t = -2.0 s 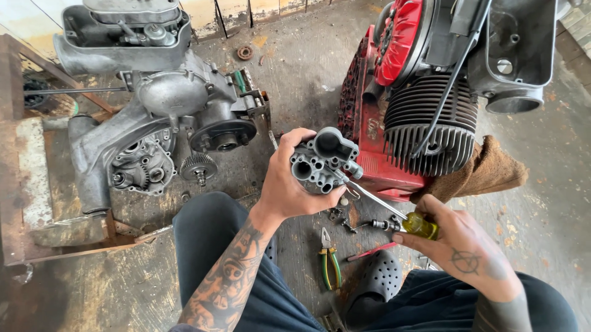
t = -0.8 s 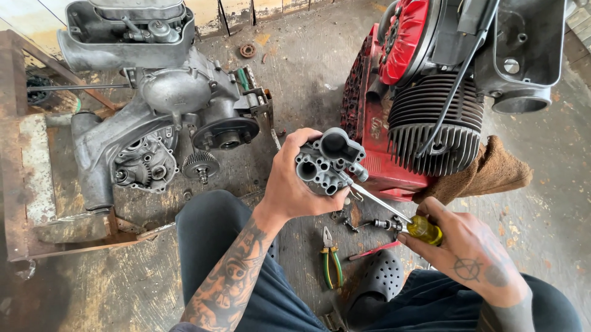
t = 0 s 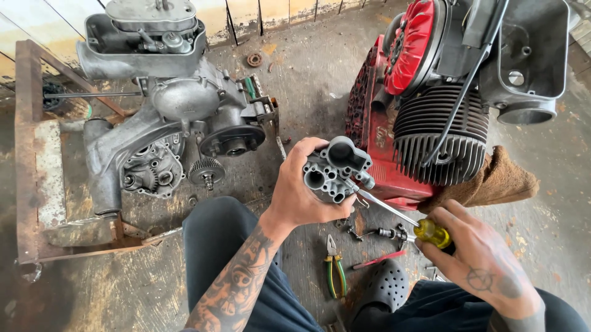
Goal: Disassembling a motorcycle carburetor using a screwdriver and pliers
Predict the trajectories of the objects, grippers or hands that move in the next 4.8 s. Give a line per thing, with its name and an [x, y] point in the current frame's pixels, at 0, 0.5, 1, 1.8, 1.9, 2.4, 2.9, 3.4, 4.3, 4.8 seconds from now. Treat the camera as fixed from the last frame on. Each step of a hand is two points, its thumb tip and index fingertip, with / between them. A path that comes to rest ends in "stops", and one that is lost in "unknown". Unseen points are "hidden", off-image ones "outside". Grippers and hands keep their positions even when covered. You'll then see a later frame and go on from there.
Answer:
grey metal carburetor body: [336, 170] [337, 169] [337, 168] [342, 171] [351, 178] [370, 192] [374, 196] [374, 194] [375, 196] [378, 199]
screwdriver with yellow and black handle: [423, 228] [422, 229] [426, 226] [445, 210] [432, 208] [410, 216] stops
left hand: [349, 196]/[328, 144] [350, 196]/[328, 143] [350, 195]/[328, 143] [357, 199]/[333, 146] [368, 207]/[344, 155] [382, 217]/[366, 166] [381, 218]/[371, 169] [379, 216]/[372, 169] [379, 217]/[374, 170] [382, 220]/[378, 174]
right hand: [422, 246]/[432, 227] [414, 245]/[434, 232] [426, 246]/[432, 220] [423, 226]/[416, 215] [409, 215]/[404, 207] [385, 218]/[385, 215] [383, 221]/[388, 212] [384, 218]/[382, 217] [384, 223]/[385, 220] [383, 224]/[387, 222]

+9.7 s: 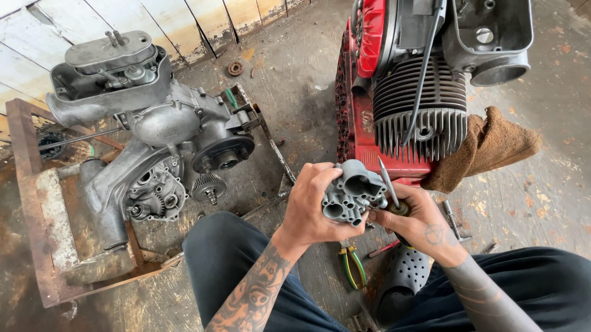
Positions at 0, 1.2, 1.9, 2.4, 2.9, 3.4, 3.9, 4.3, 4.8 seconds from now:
grey metal carburetor body: [353, 192] [277, 145] [269, 143] [249, 126] [270, 137] [278, 143] [283, 144] [286, 147] [289, 150]
screwdriver with yellow and black handle: [398, 207] hidden hidden [339, 205] [378, 248] [383, 242] [382, 240] [387, 241] [387, 240]
left hand: [363, 210]/[343, 170] [294, 159]/[266, 136] [278, 153]/[263, 138] [264, 129]/[243, 121] [290, 160]/[257, 122] [296, 170]/[264, 125] [299, 172]/[268, 122] [300, 177]/[273, 123] [302, 180]/[278, 124]
right hand: [368, 214]/[375, 210] [359, 221]/[358, 209] [349, 218]/[344, 208] [340, 221]/[333, 193] [381, 241]/[344, 204] [391, 222]/[342, 200] [392, 218]/[341, 200] [395, 222]/[341, 205] [393, 221]/[339, 210]

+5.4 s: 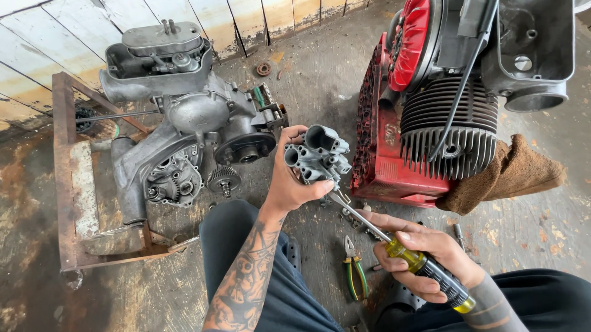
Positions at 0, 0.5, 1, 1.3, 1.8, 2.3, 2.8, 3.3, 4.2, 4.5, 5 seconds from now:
grey metal carburetor body: [317, 155] [316, 155] [317, 158] [317, 160] [314, 152] [318, 155] [320, 158] [326, 162] [329, 164] [332, 166] [323, 159]
left hand: [326, 184]/[311, 132] [325, 183]/[309, 131] [327, 186]/[309, 133] [329, 186]/[312, 135] [327, 179]/[304, 133] [330, 184]/[310, 134] [332, 185]/[313, 135] [336, 190]/[320, 139] [340, 191]/[323, 142] [341, 192]/[326, 144] [336, 186]/[316, 139]
right hand: [402, 236]/[358, 214] [406, 231]/[359, 214] [403, 233]/[359, 215] [391, 244]/[356, 217] [388, 252]/[363, 214] [393, 250]/[365, 216] [396, 250]/[367, 216] [395, 252]/[366, 217] [389, 262]/[364, 220] [391, 260]/[367, 215] [416, 248]/[383, 229]

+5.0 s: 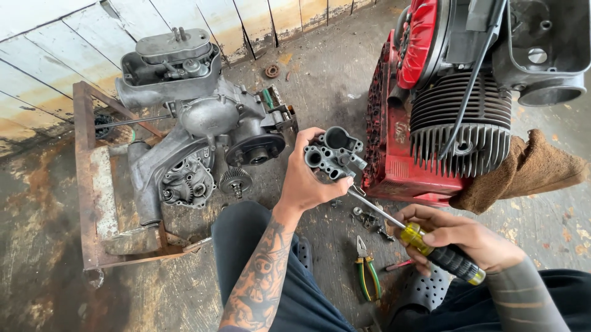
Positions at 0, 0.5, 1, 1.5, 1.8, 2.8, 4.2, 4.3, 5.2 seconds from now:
right hand: [429, 241]/[395, 223] [419, 239]/[386, 213] [409, 254]/[384, 210] [404, 257]/[383, 217] [413, 252]/[385, 217] [416, 248]/[395, 219] [401, 252]/[383, 207] [410, 252]/[388, 213] [410, 253]/[388, 210]

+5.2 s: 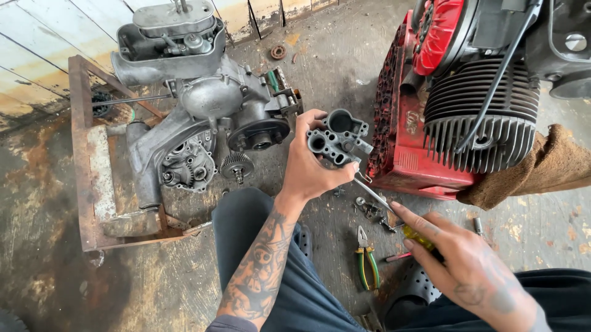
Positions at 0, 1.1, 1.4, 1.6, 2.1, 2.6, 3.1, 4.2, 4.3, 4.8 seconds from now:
screwdriver with yellow and black handle: [413, 232] [409, 224] [414, 222] [412, 223] [412, 220] [412, 217] [416, 211] stops
right hand: [416, 248]/[394, 202] [417, 228]/[396, 231] [410, 238]/[415, 222] [420, 238]/[416, 222] [423, 222]/[399, 225] [424, 218]/[405, 230] [417, 230]/[428, 205] [421, 235]/[424, 194] [425, 231]/[429, 190] [440, 219]/[425, 207]

